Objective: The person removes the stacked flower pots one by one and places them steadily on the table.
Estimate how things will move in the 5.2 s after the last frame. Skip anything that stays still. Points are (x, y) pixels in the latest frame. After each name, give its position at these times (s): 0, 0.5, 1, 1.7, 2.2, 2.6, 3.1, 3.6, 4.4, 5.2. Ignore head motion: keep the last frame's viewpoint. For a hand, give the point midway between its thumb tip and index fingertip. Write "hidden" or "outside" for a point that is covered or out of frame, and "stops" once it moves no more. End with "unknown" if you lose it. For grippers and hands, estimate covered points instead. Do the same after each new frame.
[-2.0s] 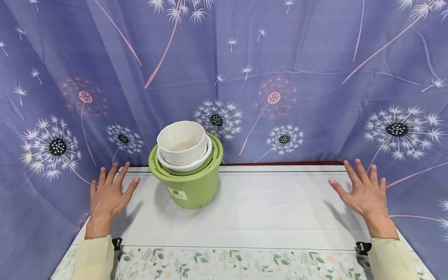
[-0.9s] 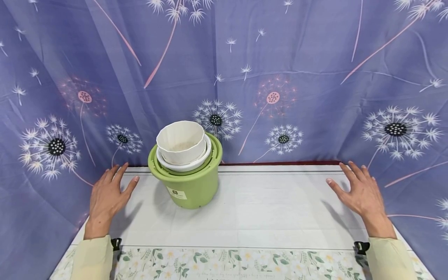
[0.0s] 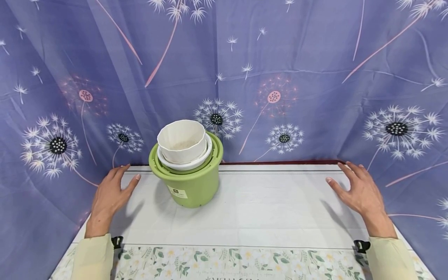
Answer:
left hand: (135, 170) (136, 170) (138, 169) (141, 166) (145, 165) (146, 163) (150, 163) (153, 162) (158, 160) (159, 159)
right hand: (337, 171) (336, 170) (335, 169) (332, 167) (328, 166) (326, 166) (319, 166) (314, 166) (302, 162) (292, 161)

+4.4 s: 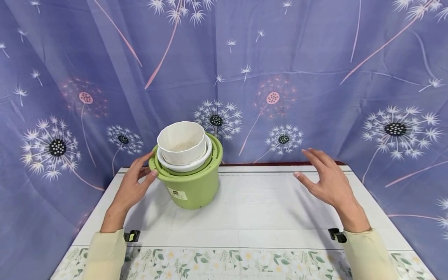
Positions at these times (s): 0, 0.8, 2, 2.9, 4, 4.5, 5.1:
right hand: (302, 163) (292, 161) (274, 158) (262, 158) (247, 155) unknown

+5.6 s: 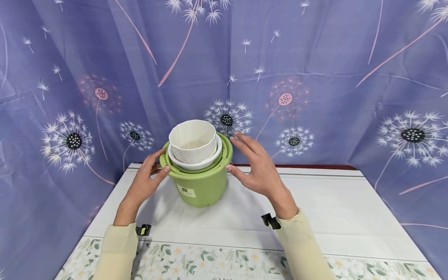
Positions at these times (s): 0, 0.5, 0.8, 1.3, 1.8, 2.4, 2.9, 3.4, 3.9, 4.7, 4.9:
right hand: (231, 153) (222, 151) (216, 150) (208, 147) (203, 149) stops

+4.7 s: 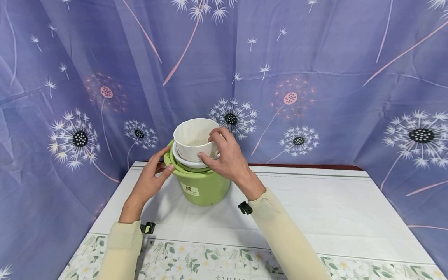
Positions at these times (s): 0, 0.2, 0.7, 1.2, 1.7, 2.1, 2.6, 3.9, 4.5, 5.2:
small white faceted flower pot: (197, 140) (197, 139) (197, 138) (198, 136) (199, 133) (199, 130) (202, 128) (214, 123) (223, 122) (231, 124)
right hand: (207, 148) (207, 148) (208, 147) (209, 145) (209, 143) (211, 141) (213, 140) (226, 140) (234, 141) (243, 144)

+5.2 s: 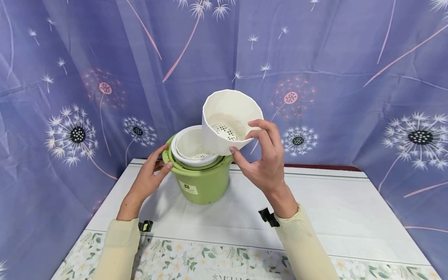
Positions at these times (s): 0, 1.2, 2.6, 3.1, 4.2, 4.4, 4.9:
small white faceted flower pot: (231, 122) (246, 126) (264, 129) (271, 130) (270, 136) (269, 137) (268, 140)
right hand: (243, 143) (256, 148) (274, 150) (279, 150) (280, 152) (278, 153) (276, 156)

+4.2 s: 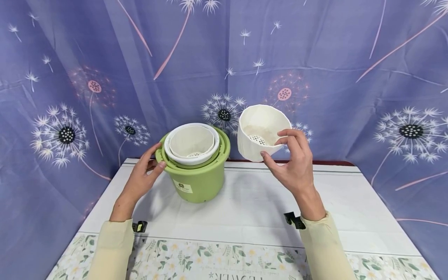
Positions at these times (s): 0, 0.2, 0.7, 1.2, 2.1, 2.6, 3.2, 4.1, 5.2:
small white faceted flower pot: (264, 133) (262, 134) (262, 137) (259, 141) (259, 146) (256, 149) (255, 152) (255, 157) (254, 161)
right hand: (274, 149) (272, 150) (270, 153) (268, 156) (267, 159) (265, 161) (265, 164) (264, 168) (264, 171)

